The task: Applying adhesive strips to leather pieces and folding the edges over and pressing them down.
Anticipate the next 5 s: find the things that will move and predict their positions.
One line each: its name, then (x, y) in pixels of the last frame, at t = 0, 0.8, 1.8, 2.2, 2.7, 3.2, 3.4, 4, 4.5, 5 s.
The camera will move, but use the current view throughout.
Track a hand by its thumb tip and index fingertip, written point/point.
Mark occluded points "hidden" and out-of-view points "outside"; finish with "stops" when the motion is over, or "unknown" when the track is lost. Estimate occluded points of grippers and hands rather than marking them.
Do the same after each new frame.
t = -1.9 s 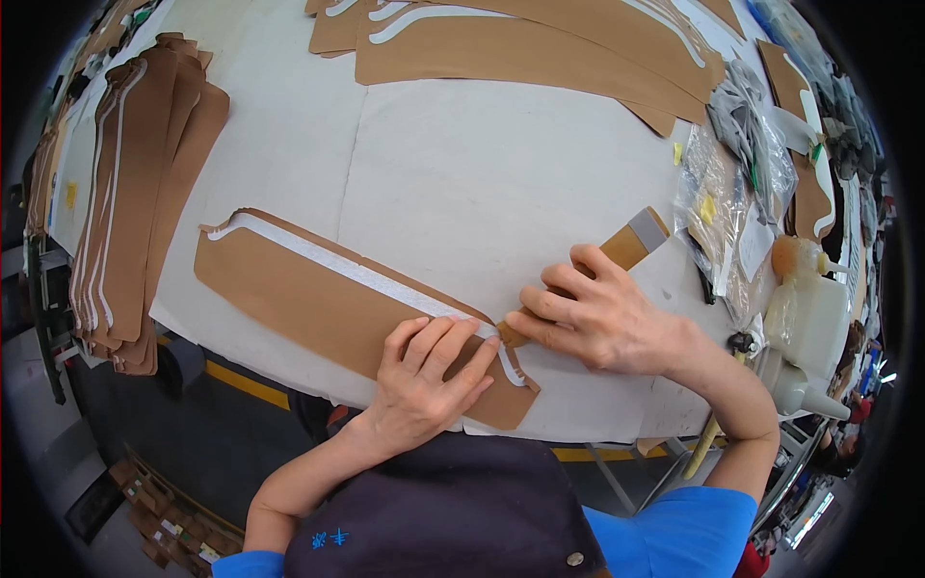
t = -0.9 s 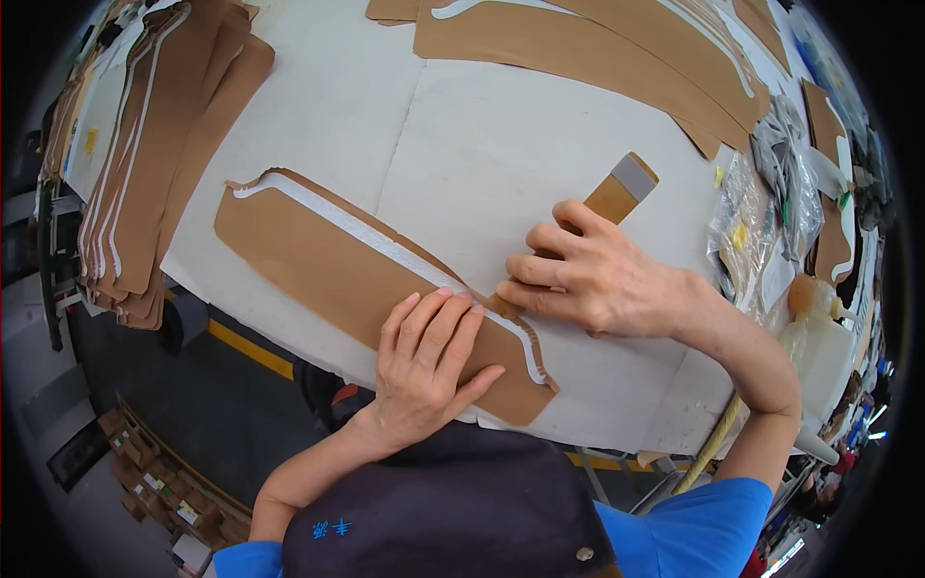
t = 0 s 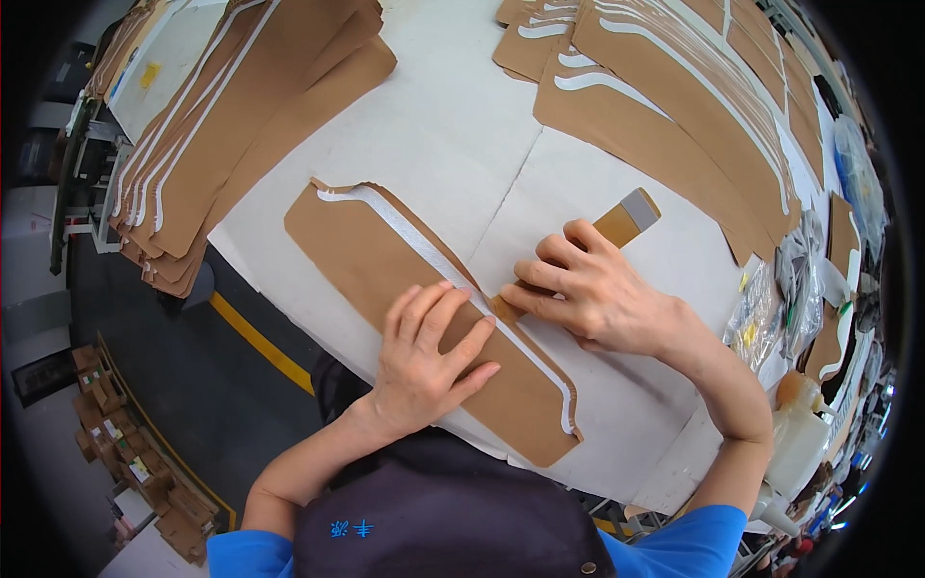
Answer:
brown leather piece with white strip: (431, 311) (418, 296) (414, 295) (423, 303) (423, 295) (425, 294) (424, 298) (432, 300) (435, 308) (435, 308)
wooden folding tool with grey taped end: (584, 253) (530, 189) (577, 185) (538, 199) (565, 190) (565, 190) (565, 190) (565, 190) (528, 224) (446, 228)
left hand: (487, 364)/(489, 320) (436, 306)/(423, 256) (411, 271)/(395, 224) (409, 264)/(393, 218) (383, 249)/(390, 221) (386, 261)/(400, 226) (384, 263)/(399, 226) (379, 257)/(404, 226) (414, 284)/(427, 252) (411, 293)/(435, 262)
right hand: (551, 313)/(520, 296) (500, 240)/(448, 227) (520, 207)/(491, 176) (478, 231)/(451, 204) (414, 220)/(424, 209) (418, 195)/(425, 189) (423, 192)/(431, 186) (507, 127)/(504, 116) (495, 239)/(488, 197) (429, 241)/(449, 227)

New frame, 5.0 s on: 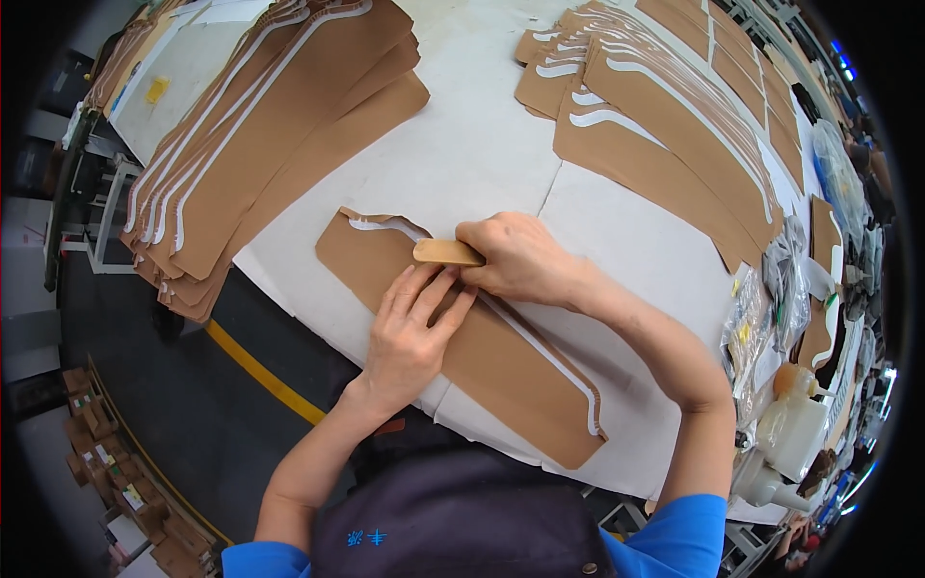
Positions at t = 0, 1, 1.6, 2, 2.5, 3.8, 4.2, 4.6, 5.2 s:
brown leather piece with white strip: (467, 329) (460, 328) (454, 324) (451, 321) (452, 317) (444, 323) stops
wooden folding tool with grey taped end: (465, 256) (582, 267) (576, 257) (559, 240) (544, 223) (521, 199) (523, 202) (527, 206) (503, 186)
left hand: (443, 317)/(467, 287) (446, 316)/(463, 287) (452, 319)/(465, 287) (455, 312)/(449, 270) (443, 298)/(436, 255) (440, 308)/(425, 260) stops
right hand: (459, 267)/(476, 254) (552, 302)/(506, 289) (541, 299)/(496, 283) (521, 284)/(475, 268) (517, 270)/(461, 254) (491, 245)/(433, 233) (492, 248)/(435, 235) (493, 251)/(439, 236) (474, 229)/(425, 229)

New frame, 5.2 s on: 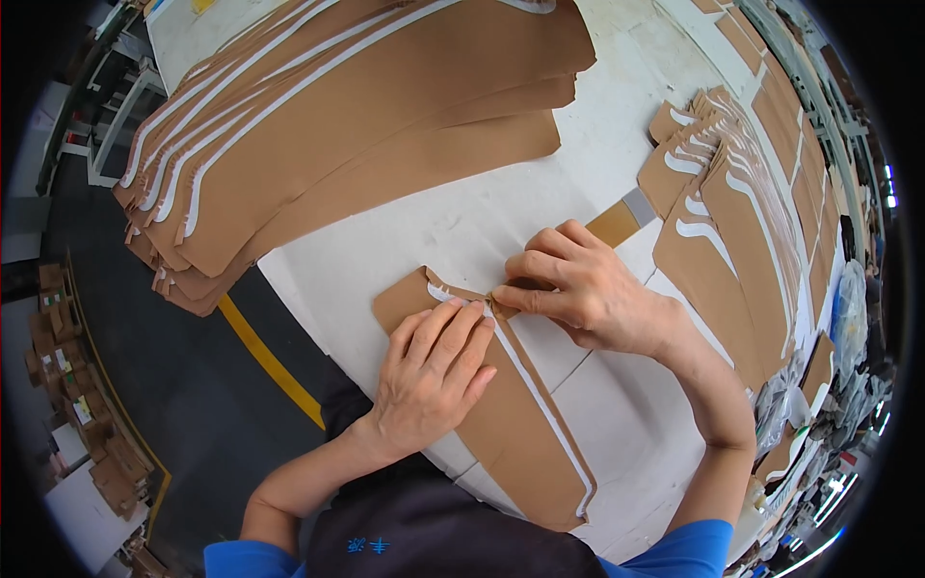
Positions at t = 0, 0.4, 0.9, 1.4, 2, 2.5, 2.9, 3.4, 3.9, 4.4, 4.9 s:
brown leather piece with white strip: (491, 393) (490, 392) (490, 393) (490, 394) (490, 397) (497, 396) (504, 395) (507, 398) (499, 399) (496, 320) (338, 108)
wooden folding tool with grey taped end: (581, 253) (592, 280) (580, 257) (568, 238) (532, 215) (625, 320) (626, 361) (580, 419) (675, 511) (668, 474) (662, 478)
right hand: (551, 306)/(505, 296) (560, 329)/(520, 311) (554, 313)/(507, 299) (540, 300)/(503, 296) (509, 288)/(483, 290) (591, 321)/(588, 281) (568, 335)/(589, 305) (600, 337)/(553, 336) (672, 489)/(671, 482) (661, 455)/(676, 448) (710, 336)/(719, 334)

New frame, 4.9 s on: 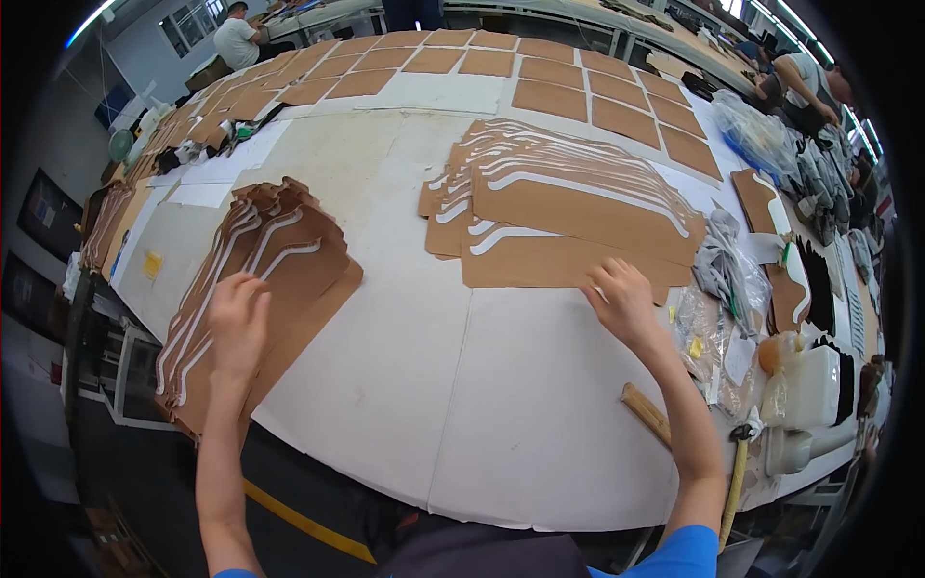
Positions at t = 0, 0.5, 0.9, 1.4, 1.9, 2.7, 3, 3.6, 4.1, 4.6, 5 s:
brown leather piece with white strip: (590, 211) (590, 211) (591, 217) (591, 212) (687, 175) (490, 404) (451, 386) (457, 406) stops
left hand: (263, 297)/(260, 286) (475, 257)/(471, 245) (471, 248)/(472, 237) (493, 252)/(499, 238) (530, 233)/(530, 203) (427, 376)/(442, 360) (377, 366)/(386, 349) (546, 394)/(550, 388) (549, 398)/(554, 396) (544, 398)/(554, 403) (520, 412)/(537, 398)
right hand: (586, 289)/(591, 281) (546, 242)/(544, 237) (565, 241)/(556, 226) (588, 225)/(581, 217) (707, 180)/(698, 178) (426, 431)/(429, 400) (550, 381)/(548, 357) (567, 407)/(567, 399) (566, 407)/(567, 405) (577, 417)/(567, 408) (569, 415)/(562, 396)

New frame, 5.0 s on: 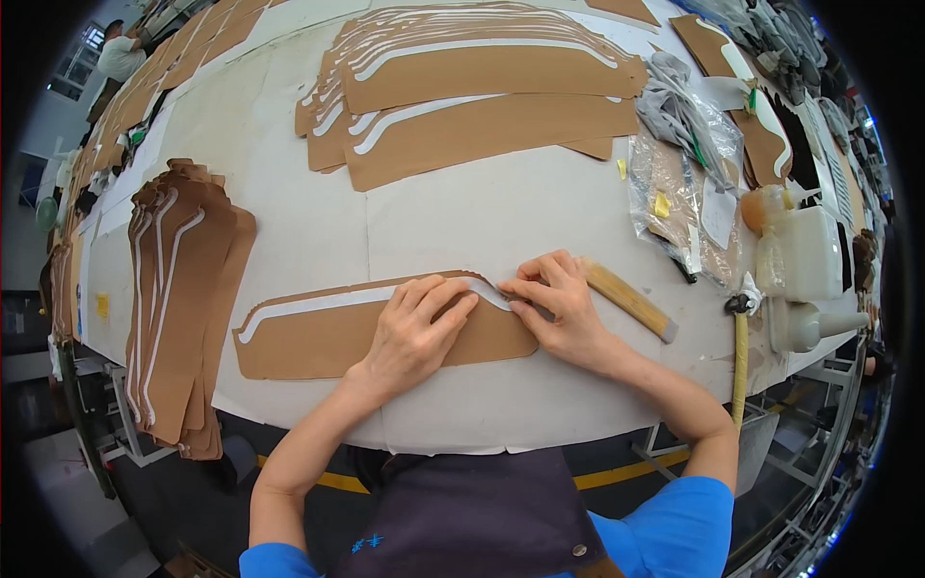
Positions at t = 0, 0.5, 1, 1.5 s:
brown leather piece with white strip: (383, 329) (374, 329) (400, 342) (390, 338)
left hand: (460, 321)/(473, 300) (469, 312)/(482, 284) (294, 336)/(272, 307) (306, 331)/(290, 319)
right hand: (520, 311)/(504, 292) (521, 321)/(500, 288) (601, 325)/(583, 319) (315, 302)/(298, 287)

